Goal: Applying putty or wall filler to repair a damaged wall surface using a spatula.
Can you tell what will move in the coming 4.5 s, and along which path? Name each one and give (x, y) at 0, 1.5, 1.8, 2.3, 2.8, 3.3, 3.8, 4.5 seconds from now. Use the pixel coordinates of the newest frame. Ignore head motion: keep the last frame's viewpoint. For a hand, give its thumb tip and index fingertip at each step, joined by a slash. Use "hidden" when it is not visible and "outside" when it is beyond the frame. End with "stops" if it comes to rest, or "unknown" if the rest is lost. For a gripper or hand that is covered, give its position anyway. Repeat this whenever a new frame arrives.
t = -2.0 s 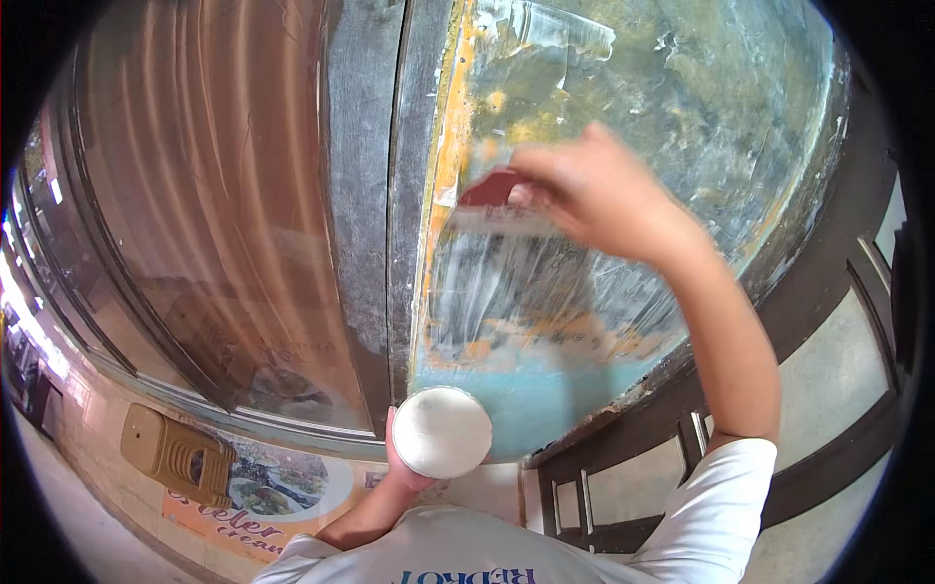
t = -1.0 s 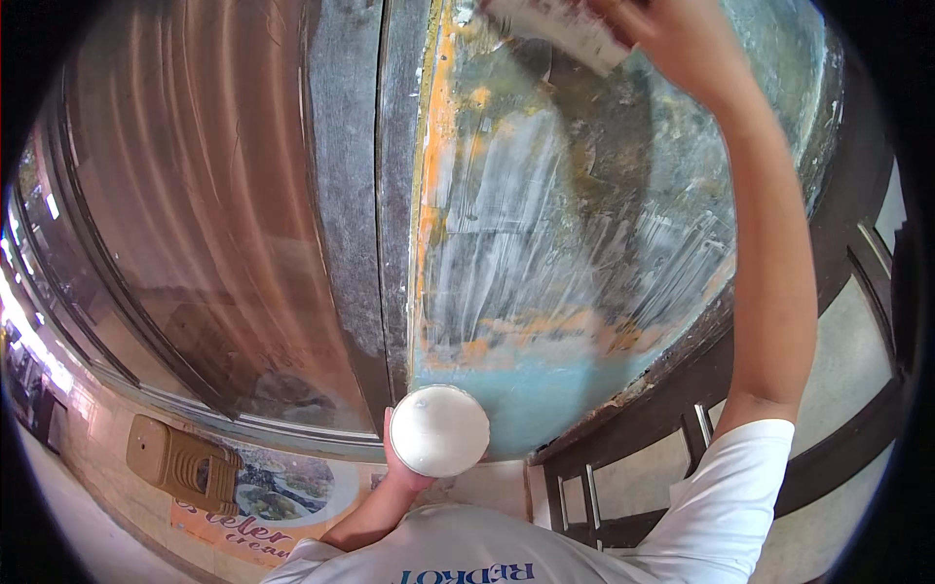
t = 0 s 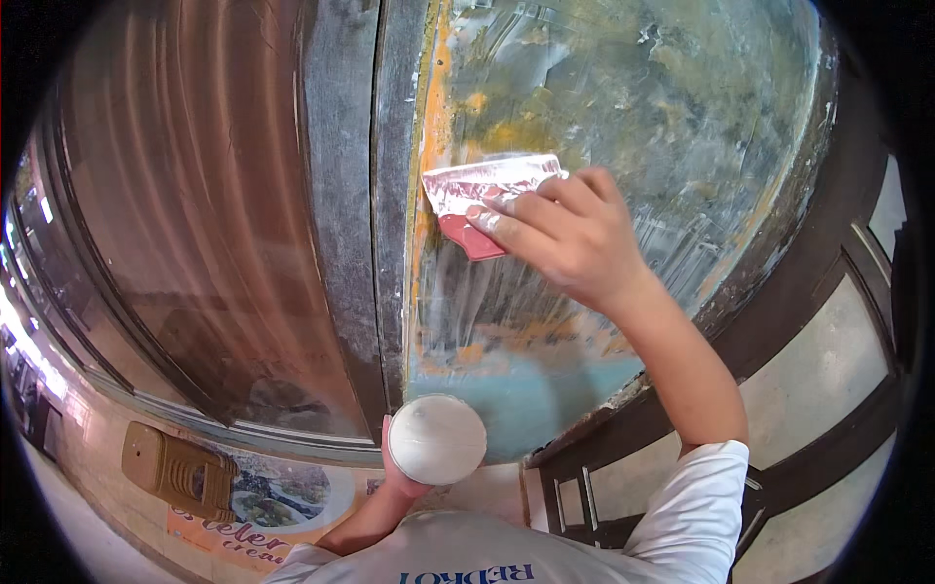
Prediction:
red putty scraper: (485, 201) (517, 167) (497, 139) (554, 52) (517, 113) (480, 179) (498, 176) (517, 396)
round tub of white putty: (437, 439) (444, 435) (444, 434) (441, 435) (450, 439) (448, 440) (449, 437) (494, 423)
left hand: (386, 414)/(444, 401) (392, 410)/(449, 399) (393, 410)/(447, 399) (391, 411)/(447, 398) (394, 414)/(451, 401) (397, 415)/(451, 403) (398, 413)/(454, 401) (445, 405)/(489, 382)
right hand: (513, 211)/(508, 205) (556, 151)/(570, 140) (548, 123)/(561, 109) (603, 39)/(604, 33) outside (516, 183)/(513, 174) (520, 213)/(511, 200) (531, 395)/(527, 379)

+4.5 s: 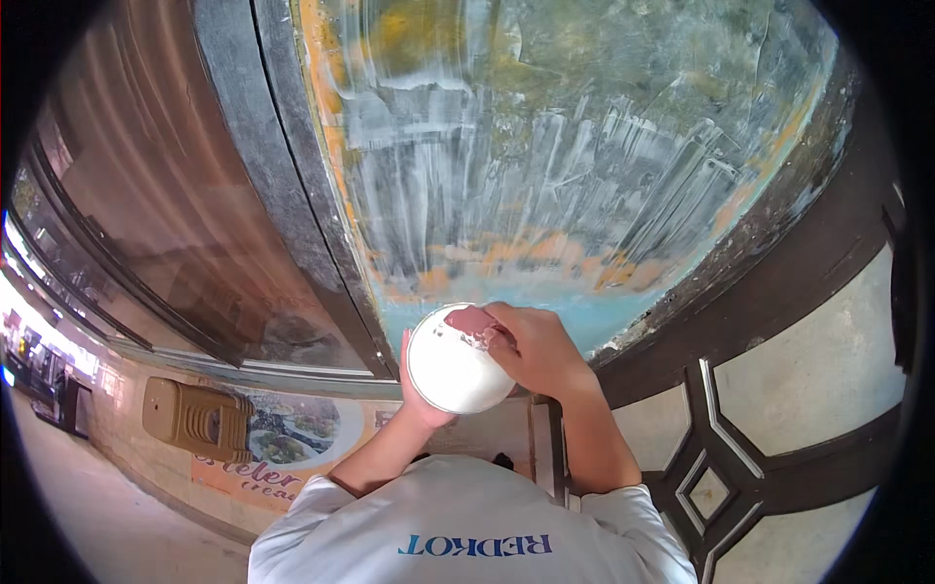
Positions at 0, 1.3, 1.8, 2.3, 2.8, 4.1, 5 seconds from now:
red putty scraper: (475, 330) (538, 294) (546, 275) (573, 209) (565, 10) outside (555, 45)
round tub of white putty: (460, 359) (476, 337) (474, 338) (481, 330) (483, 341) (472, 353) (477, 355)
left hand: (405, 337)/(457, 313) (409, 318)/(467, 291) (408, 315)/(466, 289) (414, 304)/(480, 278) (418, 315)/(481, 293) (410, 328)/(471, 305) unknown
right hand: (491, 330)/(487, 311) (558, 303)/(564, 284) (571, 275)/(560, 250) (606, 192)/(602, 167) outside (590, 1)/outside (570, 13)/outside

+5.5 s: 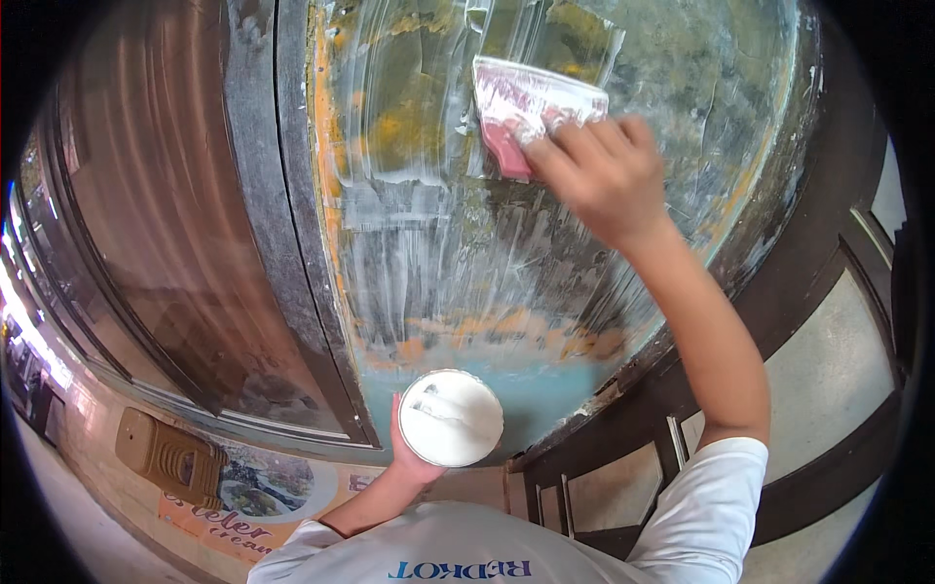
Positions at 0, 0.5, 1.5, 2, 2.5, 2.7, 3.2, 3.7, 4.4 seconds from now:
red putty scraper: (529, 114) (527, 101) (524, 191) (496, 173) (490, 211) (554, 78) (500, 205) (523, 19) outside
right hand: (545, 146)/(535, 138) (542, 77)/(552, 54) (566, 184)/(567, 176) (517, 143)/(522, 129) (509, 194)/(514, 182) (565, 60)/(572, 45) (521, 186)/(531, 171) (560, 43)/(553, 36) outside

